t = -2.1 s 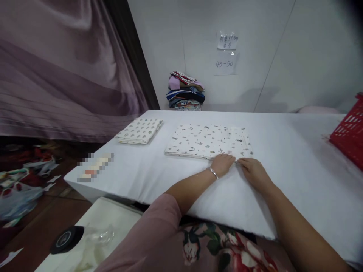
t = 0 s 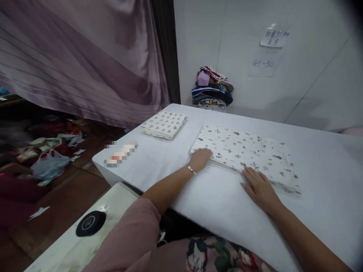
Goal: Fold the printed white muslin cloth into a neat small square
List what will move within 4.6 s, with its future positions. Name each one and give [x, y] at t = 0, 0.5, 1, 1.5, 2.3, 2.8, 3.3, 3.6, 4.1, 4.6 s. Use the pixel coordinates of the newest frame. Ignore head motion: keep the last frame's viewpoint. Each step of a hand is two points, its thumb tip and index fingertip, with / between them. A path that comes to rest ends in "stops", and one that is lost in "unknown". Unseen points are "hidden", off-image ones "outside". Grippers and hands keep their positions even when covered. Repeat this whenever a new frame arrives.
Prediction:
white muslin cloth with small plant prints: [244, 154] [243, 154] [245, 150] [235, 149] [235, 151] [235, 151] [234, 151] [234, 150] [234, 151] [239, 152]
left hand: [207, 158]/[213, 155] [190, 156]/[198, 149] [208, 147]/[207, 142] stops
right hand: [243, 184]/[241, 171] [242, 184]/[240, 170] [241, 163]/[240, 154] [257, 156]/[259, 150] [280, 144]/[284, 147] [275, 143]/[278, 145] [277, 139]/[283, 137] [266, 141]/[271, 135] [263, 148]/[266, 143] [262, 158]/[263, 152]

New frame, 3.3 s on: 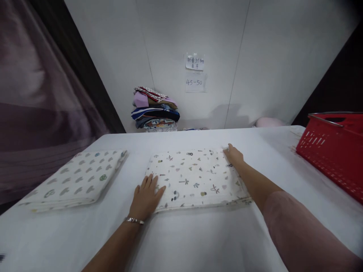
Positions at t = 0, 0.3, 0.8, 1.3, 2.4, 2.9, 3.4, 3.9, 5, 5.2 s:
white muslin cloth with small plant prints: [194, 178] [194, 178] [194, 178] [199, 179] [196, 179] [196, 179] [195, 178] [196, 178] [207, 212] [203, 195]
left hand: [163, 188]/[157, 177] [163, 188]/[157, 177] [164, 188]/[158, 177] [164, 188]/[158, 178] [139, 218]/[152, 205] [150, 219]/[158, 203] [175, 209]/[181, 194] [147, 205]/[155, 193] [159, 164]/[157, 165] [159, 162]/[157, 157]
right hand: [225, 150]/[228, 146] [218, 155]/[220, 147] [218, 164]/[219, 156] [220, 177]/[219, 168] [252, 204]/[239, 195] [253, 199]/[241, 189] [256, 187]/[243, 180] [257, 183]/[244, 176] [242, 158]/[239, 152] [237, 151]/[236, 145]

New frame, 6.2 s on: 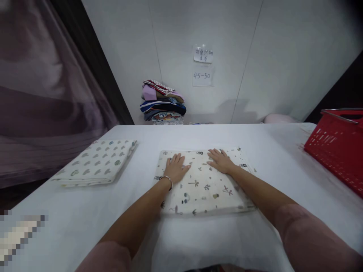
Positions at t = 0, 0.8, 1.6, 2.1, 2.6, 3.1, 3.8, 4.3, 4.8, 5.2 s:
white muslin cloth with small plant prints: [203, 180] [202, 178] [206, 175] [205, 179] [212, 179] [213, 183] [210, 183] [209, 179] [212, 176] [213, 177]
left hand: [189, 165]/[184, 157] [204, 164]/[199, 154] [192, 187]/[188, 174] [184, 193]/[180, 179] [183, 195]/[181, 183] [150, 203]/[149, 198] [155, 204]/[150, 212] [154, 199]/[151, 200] [154, 185]/[156, 184] [160, 171]/[157, 169]
right hand: [208, 163]/[206, 153] [209, 161]/[207, 153] [270, 168]/[266, 165] [269, 191]/[270, 196] [271, 195]/[272, 198] [234, 207]/[229, 191] [212, 203]/[211, 187] [203, 184]/[204, 173] [195, 171]/[197, 162] [196, 172]/[198, 164]

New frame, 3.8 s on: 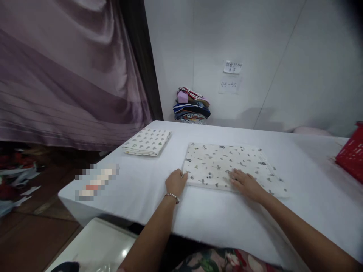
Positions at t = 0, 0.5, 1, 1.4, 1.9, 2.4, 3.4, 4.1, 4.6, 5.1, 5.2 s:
white muslin cloth with small plant prints: [230, 166] [229, 165] [231, 165] [232, 167] [232, 166] [232, 167] [221, 166] [218, 167] stops
left hand: [185, 174]/[182, 179] [185, 169]/[182, 171] [184, 163]/[185, 164] [188, 155]/[186, 154] [189, 153]/[188, 153] unknown
right hand: [231, 180]/[230, 172] [223, 169]/[224, 163] [217, 159]/[218, 154] [217, 161]/[219, 155] [217, 160]/[218, 155] [217, 160]/[218, 155] [216, 158]/[217, 153] [225, 152]/[228, 146] [246, 148]/[245, 145] [255, 147]/[253, 145] [255, 147]/[253, 146]

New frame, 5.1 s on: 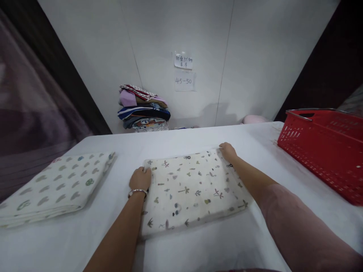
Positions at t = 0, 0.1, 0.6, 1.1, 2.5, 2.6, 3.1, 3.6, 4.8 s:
white muslin cloth with small plant prints: [189, 187] [189, 187] [190, 187] [190, 187] [208, 186] [216, 184] [221, 177] [218, 177] [215, 178]
left hand: [149, 168]/[146, 169] [149, 169]/[146, 169] [149, 169]/[147, 171] [149, 169]/[147, 170] [173, 166]/[173, 167] [196, 156]/[193, 157] [226, 168]/[225, 166] [224, 185]/[219, 175] [203, 178]/[196, 170]
right hand: [221, 149]/[219, 147] [222, 149]/[219, 148] [194, 167]/[192, 157] unknown

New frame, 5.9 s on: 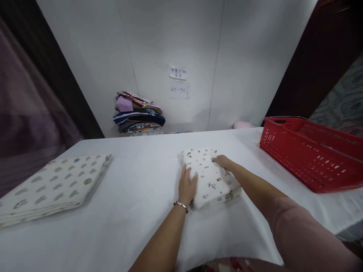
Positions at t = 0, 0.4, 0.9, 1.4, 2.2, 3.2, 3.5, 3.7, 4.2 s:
white muslin cloth with small plant prints: [208, 176] [212, 174] [213, 174] [213, 173] [214, 174] [199, 178] stops
left hand: [196, 175]/[191, 168] [201, 179]/[196, 170] [199, 178]/[195, 171] [218, 203]/[213, 186] [203, 202]/[207, 190] [211, 216]/[209, 205] [209, 215]/[209, 205] [209, 215]/[209, 204] [209, 218]/[210, 205]
right hand: [212, 157]/[216, 160] [223, 160]/[224, 160] [223, 165]/[227, 157] [235, 177]/[235, 164] [238, 183]/[240, 174] [227, 159]/[228, 165] [223, 160]/[225, 163] [222, 161]/[224, 162] [224, 164]/[227, 165]

